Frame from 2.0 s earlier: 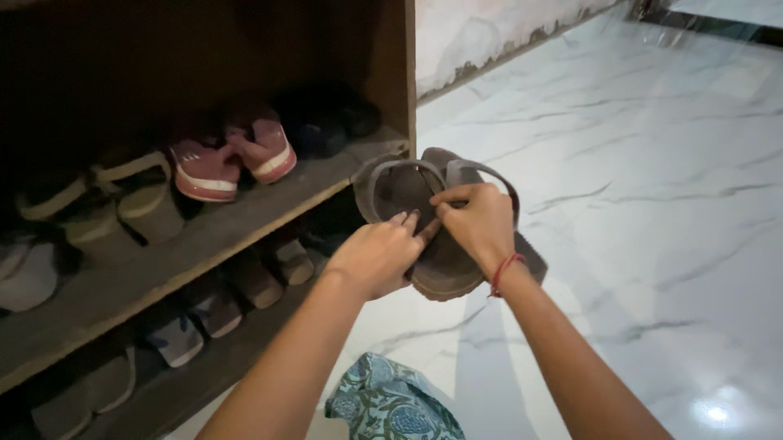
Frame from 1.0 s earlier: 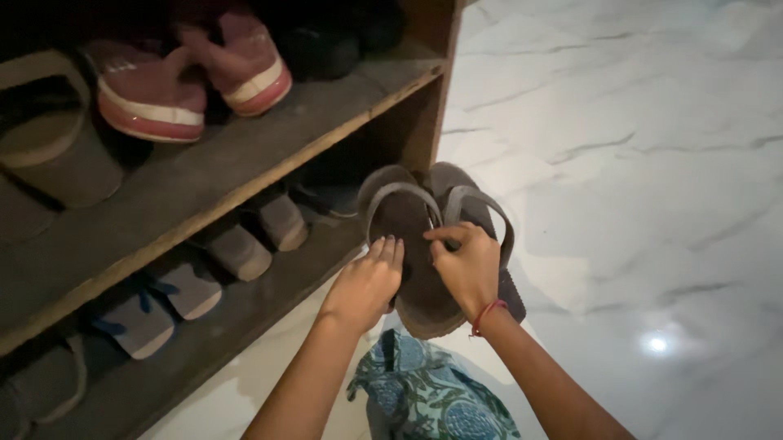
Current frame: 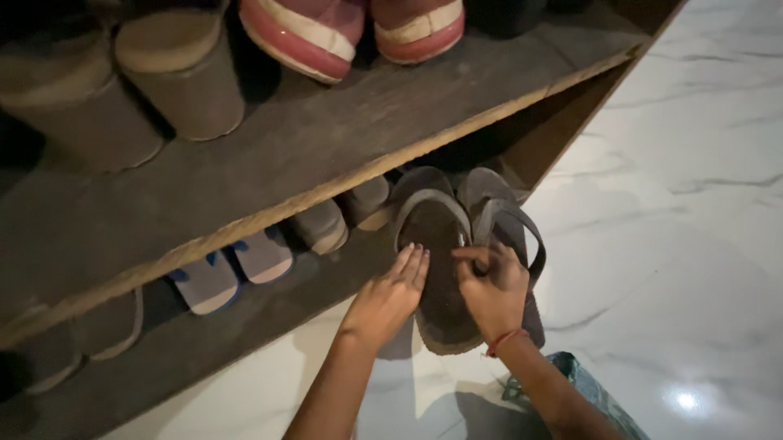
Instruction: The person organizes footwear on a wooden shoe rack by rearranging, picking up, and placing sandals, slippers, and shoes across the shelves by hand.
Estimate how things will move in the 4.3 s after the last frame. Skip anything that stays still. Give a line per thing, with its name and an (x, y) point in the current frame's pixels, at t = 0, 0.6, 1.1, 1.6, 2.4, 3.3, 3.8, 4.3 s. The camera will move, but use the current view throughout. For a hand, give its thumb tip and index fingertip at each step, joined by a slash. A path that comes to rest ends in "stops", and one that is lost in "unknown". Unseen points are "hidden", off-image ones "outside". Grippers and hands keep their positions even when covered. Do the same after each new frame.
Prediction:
dark flip-flop with grey strap: (438, 259) (430, 276) (403, 268) (260, 323) (176, 377) (241, 348) (242, 358) (260, 323)
dark flip-flop with grey strap: (504, 244) (493, 257) (472, 252) (330, 279) (260, 314) (292, 304) (286, 317) (307, 301)
beige wedge sandal: (321, 226) (321, 226) (321, 226) (321, 226) (321, 226) (331, 243) (335, 250) (354, 242)
beige wedge sandal: (369, 203) (369, 203) (369, 203) (369, 203) (369, 203) hidden hidden (381, 242)
left hand: (399, 289)/(421, 250) (397, 315)/(413, 274) (370, 306)/(388, 260) (229, 368)/(237, 298) (209, 311)/(174, 328) (216, 277)/(186, 284) (217, 293)/(208, 301) (244, 268)/(216, 273)
right hand: (463, 263)/(457, 253) (456, 282)/(449, 271) (433, 276)/(425, 266) (283, 315)/(269, 304) (192, 381)/(196, 360) (315, 245)/(315, 230) (305, 215)/(307, 206) (349, 195)/(353, 188)

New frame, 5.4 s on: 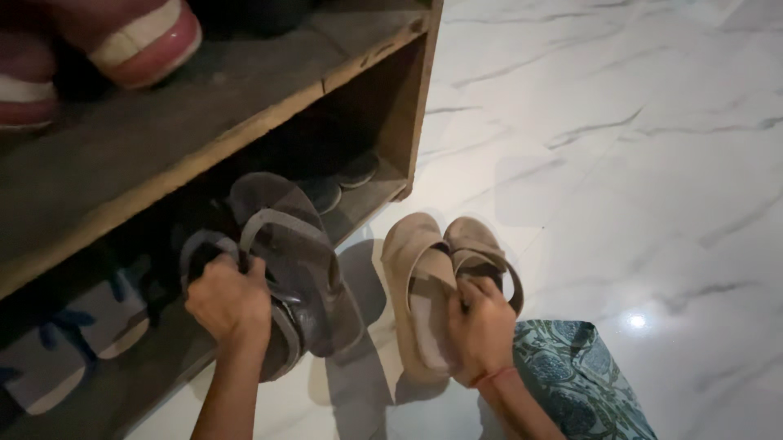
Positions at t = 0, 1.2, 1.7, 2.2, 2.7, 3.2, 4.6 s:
dark flip-flop with grey strap: (232, 287) (185, 324) (195, 335) (172, 298) (184, 288) (184, 284) (181, 291)
dark flip-flop with grey strap: (296, 263) (255, 287) (263, 286) (246, 268) (237, 255) stops
beige wedge sandal: (422, 293) (402, 312) stops
beige wedge sandal: (482, 279) (464, 306) stops
left hand: (259, 259)/(242, 273) (247, 310)/(225, 319) (285, 408)/(253, 339) (246, 335)/(214, 291) (219, 323)/(214, 276) (208, 327)/(198, 286) (231, 308)/(175, 295)
right hand: (455, 288)/(455, 278) (280, 393)/(276, 324) (304, 378)/(283, 321) (280, 340)/(260, 294) (251, 297)/(240, 270) (238, 290)/(229, 268) (246, 295)/(249, 267)

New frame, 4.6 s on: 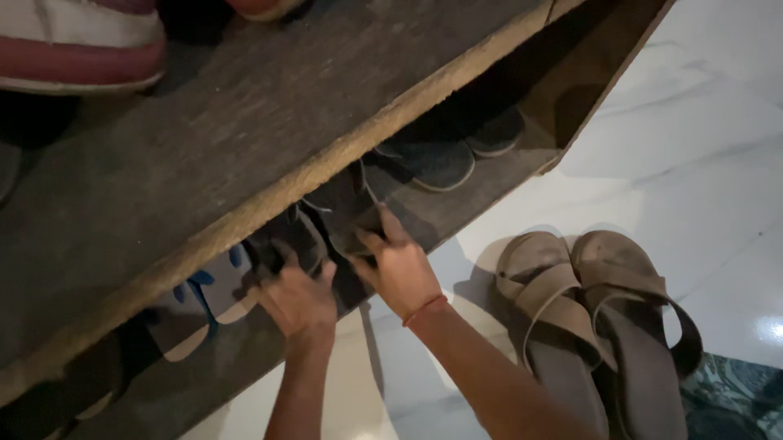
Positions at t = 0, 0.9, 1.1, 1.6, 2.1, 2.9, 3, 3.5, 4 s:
dark flip-flop with grey strap: (349, 210) (343, 206) (340, 201) (335, 194) stops
beige wedge sandal: (551, 330) (551, 330) (551, 330) (551, 330) (532, 281) (527, 278) (529, 278) (534, 265) hidden
beige wedge sandal: (630, 330) (630, 330) (630, 330) (630, 330) (634, 298) (638, 312) (638, 310) (617, 274) hidden
left hand: (334, 268)/(281, 244) (331, 265)/(281, 248) (320, 266)/(279, 247) (465, 305)/(419, 273) (528, 332)/(512, 285) (519, 321)/(489, 279) (520, 321)/(489, 279) (560, 333)/(512, 272) unknown
right hand: (354, 262)/(360, 230) (340, 241)/(346, 221) (346, 245)/(348, 211) (457, 259)/(464, 226) (576, 345)/(601, 308) (605, 333)/(625, 326) (603, 331)/(627, 323) (575, 330)/(634, 292) outside

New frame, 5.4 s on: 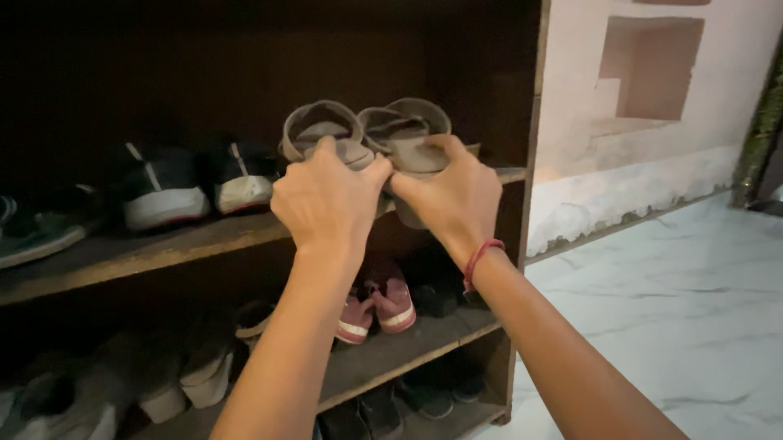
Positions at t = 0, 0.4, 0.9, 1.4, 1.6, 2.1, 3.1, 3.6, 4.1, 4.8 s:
beige wedge sandal: (325, 144) (300, 157) (300, 151) (300, 156) (301, 158) stops
beige wedge sandal: (410, 147) (364, 165) (354, 156) stops
left hand: (387, 157)/(340, 158) (342, 163)/(284, 151) (331, 167)/(292, 147) (336, 175)/(291, 137) (332, 165)/(291, 139) (334, 176)/(291, 156) (341, 212)/(309, 194) (342, 213)/(310, 190) (339, 224)/(307, 189) (304, 233)/(304, 200)
right hand: (394, 175)/(427, 142) (348, 167)/(387, 139) (359, 172)/(367, 135) (360, 171)/(375, 141) (363, 171)/(378, 142) (365, 186)/(374, 164) (374, 203)/(374, 187) (376, 203)/(375, 185) (377, 213)/(375, 184) (387, 230)/(384, 187)

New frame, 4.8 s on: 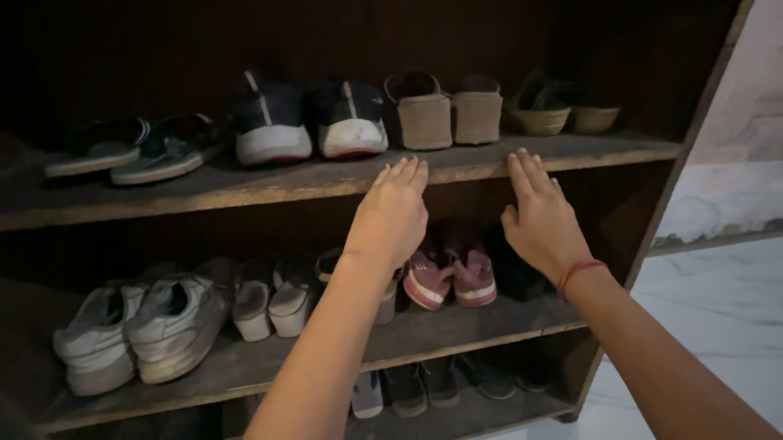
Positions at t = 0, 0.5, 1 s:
left hand: (415, 199)/(419, 162) (355, 200)/(368, 176) (358, 296)/(360, 270)
right hand: (510, 209)/(515, 156) (483, 246)/(489, 193) (434, 292)/(430, 251)

